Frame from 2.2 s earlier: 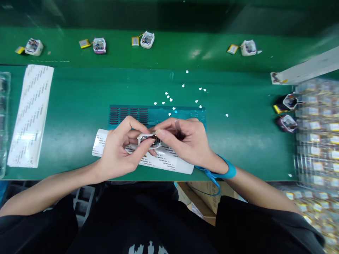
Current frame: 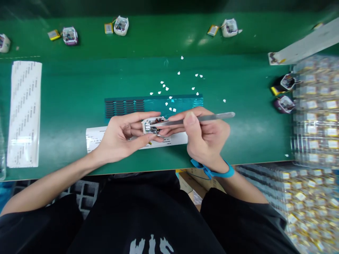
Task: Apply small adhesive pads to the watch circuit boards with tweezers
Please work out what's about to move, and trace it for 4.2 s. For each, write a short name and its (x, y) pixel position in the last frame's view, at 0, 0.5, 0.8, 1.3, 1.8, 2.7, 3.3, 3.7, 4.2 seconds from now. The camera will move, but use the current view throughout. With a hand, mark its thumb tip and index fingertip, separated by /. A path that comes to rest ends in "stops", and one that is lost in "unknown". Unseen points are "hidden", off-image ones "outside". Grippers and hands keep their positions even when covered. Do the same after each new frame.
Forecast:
metal tweezers: (193, 120) (194, 121) (194, 124) (248, 76) (161, 98) (170, 121) (158, 131) (159, 134) (165, 137)
white watch case with battery: (154, 127) (153, 127) (151, 128) (144, 117) (141, 111) (115, 86) (116, 95) (119, 99) (124, 98)
left hand: (158, 137)/(163, 116) (157, 138)/(163, 117) (153, 134)/(162, 118) (143, 117)/(149, 110) (137, 111)/(140, 110) (120, 91)/(128, 96) (126, 100)/(118, 106) (130, 103)/(120, 108) (134, 105)/(128, 102)
right hand: (184, 113)/(169, 120) (185, 116)/(169, 123) (182, 120)/(167, 123) (224, 75)/(194, 78) (159, 99)/(149, 98) (166, 119)/(151, 114) (157, 131)/(143, 129) (155, 131)/(145, 129) (159, 133)/(147, 131)

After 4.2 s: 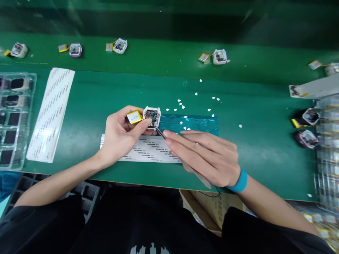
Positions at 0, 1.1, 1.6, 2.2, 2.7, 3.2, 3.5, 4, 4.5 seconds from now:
metal tweezers: (181, 157) (180, 142) (212, 157) (193, 154) (185, 160) (195, 169) (190, 171) (183, 175) (187, 147)
white watch case with battery: (151, 118) (91, 63) stops
purple watch case with battery: (76, 51) (61, 47) (107, 59) (201, 154) (179, 148) (187, 160) (183, 163) (176, 163) (178, 156)
left hand: (153, 120)/(148, 117) (73, 45)/(69, 37) (104, 50)/(102, 56) (176, 138)/(177, 128) (167, 139)/(170, 131) (173, 146)/(173, 142) (172, 146)/(170, 149) (171, 146)/(167, 150) (170, 140)/(165, 141)
right hand: (175, 151)/(163, 147) (179, 141)/(173, 138) (207, 151)/(189, 146) (181, 135)/(180, 133) (184, 137)/(172, 135) (186, 141)/(177, 141) (183, 146)/(172, 142) (179, 152)/(165, 147) (191, 131)/(176, 122)

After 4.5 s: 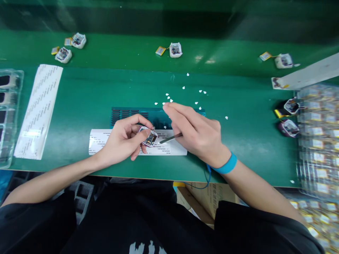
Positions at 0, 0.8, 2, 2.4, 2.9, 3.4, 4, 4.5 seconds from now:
metal tweezers: (172, 138) (159, 159) (192, 115) (200, 135) (198, 135) (210, 123) (196, 121) (195, 122)
purple watch case with battery: (149, 137) (147, 137) (156, 140) (154, 140) (155, 141) (155, 133) stops
left hand: (156, 131)/(151, 132) (151, 136)/(149, 134) (159, 141)/(158, 137) (157, 139)/(158, 138) (159, 140)/(160, 139) (161, 141)/(163, 127) stops
right hand: (175, 121)/(161, 113) (165, 137)/(156, 131) (175, 118)/(170, 138) (186, 131)/(180, 138) (187, 133)/(179, 139) (188, 119)/(177, 124) (175, 120)/(167, 131) (176, 122)/(165, 134)

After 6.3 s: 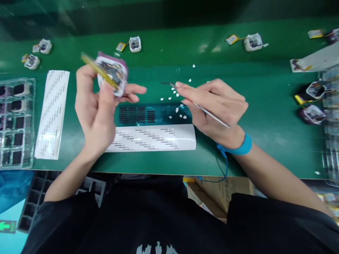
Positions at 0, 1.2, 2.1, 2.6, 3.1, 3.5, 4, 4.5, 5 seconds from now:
metal tweezers: (200, 107) (178, 144) (180, 139) (175, 129) (175, 129) (177, 126) (188, 123) (176, 129) (168, 134)
purple watch case with battery: hidden (141, 109) (111, 70) (62, 44) stops
white watch case with battery: (45, 47) (45, 47) (45, 47) (45, 47) hidden hidden (108, 84) (156, 124) (157, 129)
right hand: (184, 101)/(176, 89) (163, 133)/(152, 134) (174, 125)/(155, 122) (172, 126)/(159, 120) (171, 128)/(163, 123) (171, 128)/(163, 122) (182, 123)/(176, 131) (173, 124)/(166, 120) (173, 123)/(164, 124)

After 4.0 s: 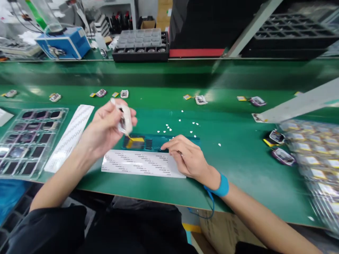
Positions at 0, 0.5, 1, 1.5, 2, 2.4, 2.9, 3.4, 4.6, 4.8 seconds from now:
metal tweezers: (176, 151) (168, 156) (162, 159) (167, 158) (164, 165) (163, 162) (157, 174) (163, 146) (196, 167) (196, 167)
white watch case with battery: (124, 119) (155, 149) (155, 153) (155, 155) (156, 157) (154, 155) (154, 157) (155, 158) (159, 166) (159, 167)
left hand: (129, 103)/(125, 106) (157, 148)/(163, 142) (156, 150)/(162, 145) (160, 152)/(162, 150) (162, 153)/(163, 152) (160, 150)/(157, 147) (156, 156)/(153, 153) (158, 158)/(154, 155) (162, 165)/(160, 162) (161, 166)/(160, 162)
right hand: (172, 151)/(167, 157) (166, 151)/(161, 147) (166, 151)/(160, 150) (167, 149)/(162, 149) (175, 149)/(163, 143) (174, 148)/(163, 146) (166, 155)/(158, 149) (159, 151)/(161, 153) (191, 161)/(187, 172) (191, 163)/(187, 171)

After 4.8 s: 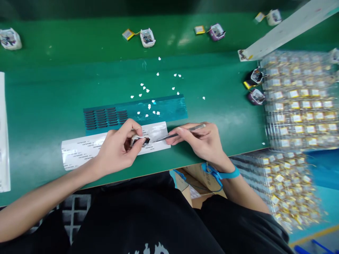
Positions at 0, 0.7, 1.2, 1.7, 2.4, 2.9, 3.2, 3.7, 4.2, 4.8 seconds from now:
metal tweezers: (181, 133) (175, 124) (175, 124) (175, 123) (142, 104) (140, 110) (155, 101) (134, 140) (130, 145) (133, 148)
white watch case with battery: (140, 142) (140, 137) (141, 138) (140, 138) (114, 121) (119, 124) (65, 90) (85, 102) (89, 111) (91, 112)
left hand: (142, 141)/(139, 139) (145, 147)/(141, 131) (144, 147)/(142, 132) (143, 143)/(140, 133) (111, 122)/(122, 119) (113, 122)/(122, 122) (76, 103)/(80, 100) (92, 106)/(85, 107) (97, 113)/(80, 120) (99, 114)/(85, 122)
right hand: (175, 129)/(172, 139) (173, 117)/(165, 125) (171, 118)/(162, 129) (167, 121)/(159, 129) (136, 107)/(130, 110) (142, 109)/(127, 111) (151, 99)/(133, 92) (132, 137)/(120, 142) (129, 146)/(118, 143) (129, 147)/(118, 146)

